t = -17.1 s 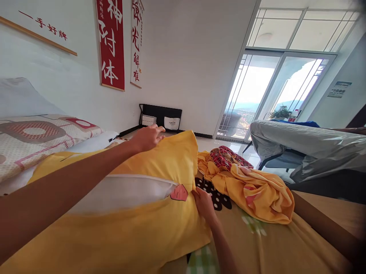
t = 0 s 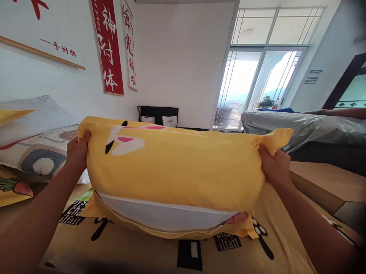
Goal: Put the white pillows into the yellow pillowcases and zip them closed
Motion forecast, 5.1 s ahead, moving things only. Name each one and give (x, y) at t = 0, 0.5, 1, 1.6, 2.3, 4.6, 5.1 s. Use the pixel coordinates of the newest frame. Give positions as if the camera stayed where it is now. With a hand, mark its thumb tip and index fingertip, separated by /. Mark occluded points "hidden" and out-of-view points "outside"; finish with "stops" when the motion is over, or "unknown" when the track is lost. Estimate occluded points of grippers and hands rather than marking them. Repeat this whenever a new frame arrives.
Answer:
white pillow in yellow rabbit pillowcase: (174, 177) (171, 197) (167, 202) (166, 203) (161, 202) (159, 207) (169, 197)
right hand: (255, 146)/(256, 154) (240, 138)/(242, 140) (190, 177)/(190, 170) (195, 183)/(199, 185) (175, 183)/(180, 188) unknown

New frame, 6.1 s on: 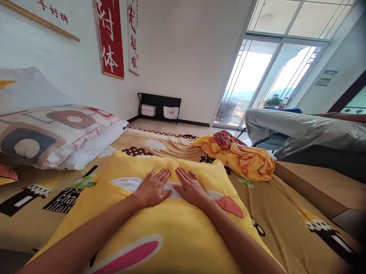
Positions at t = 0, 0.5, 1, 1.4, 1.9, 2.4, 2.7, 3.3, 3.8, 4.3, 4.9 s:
white pillow in yellow rabbit pillowcase: (166, 209) (164, 207) (167, 192) (171, 192) (172, 189) (164, 177) stops
left hand: (171, 185)/(173, 170) (113, 172)/(122, 160) (125, 169)/(132, 169) (144, 163)/(145, 159) (148, 167)/(139, 176) (193, 176)/(187, 174) (219, 188)/(218, 186) (216, 194)/(214, 191) (218, 199)/(217, 193) (218, 200)/(219, 193) (217, 202)/(217, 194)
right hand: (175, 182)/(174, 167) (226, 185)/(218, 169) (215, 182)/(207, 168) (213, 178)/(207, 171) (222, 182)/(224, 182) (223, 182)/(219, 180) (227, 181)/(222, 180) (222, 183)/(232, 190) (227, 182)/(232, 189) (222, 184)/(220, 187) (221, 179)/(221, 182)

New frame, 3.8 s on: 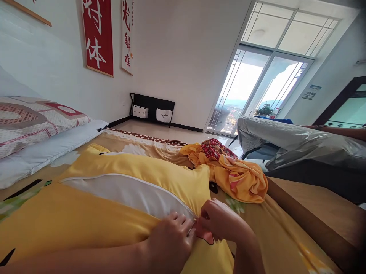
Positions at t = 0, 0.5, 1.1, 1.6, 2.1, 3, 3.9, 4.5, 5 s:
white pillow in yellow rabbit pillowcase: (120, 212) (118, 212) (118, 213) (114, 214) (100, 214) (110, 223) (104, 222) (101, 227) (87, 232)
left hand: (189, 250)/(191, 237) (190, 253)/(194, 235) (188, 256)/(191, 239) (189, 256)/(194, 234) outside/(163, 248) (117, 203)/(128, 189) (66, 182)/(54, 185) (52, 178)/(49, 191) (37, 178)/(44, 189)
right hand: (206, 219)/(212, 232) (200, 222)/(197, 225) (198, 215)/(197, 219) (187, 210)/(186, 215) (180, 191)/(183, 195) (165, 203)/(170, 188) (61, 198)/(71, 184) (44, 236)/(40, 217) (25, 233)/(13, 241)

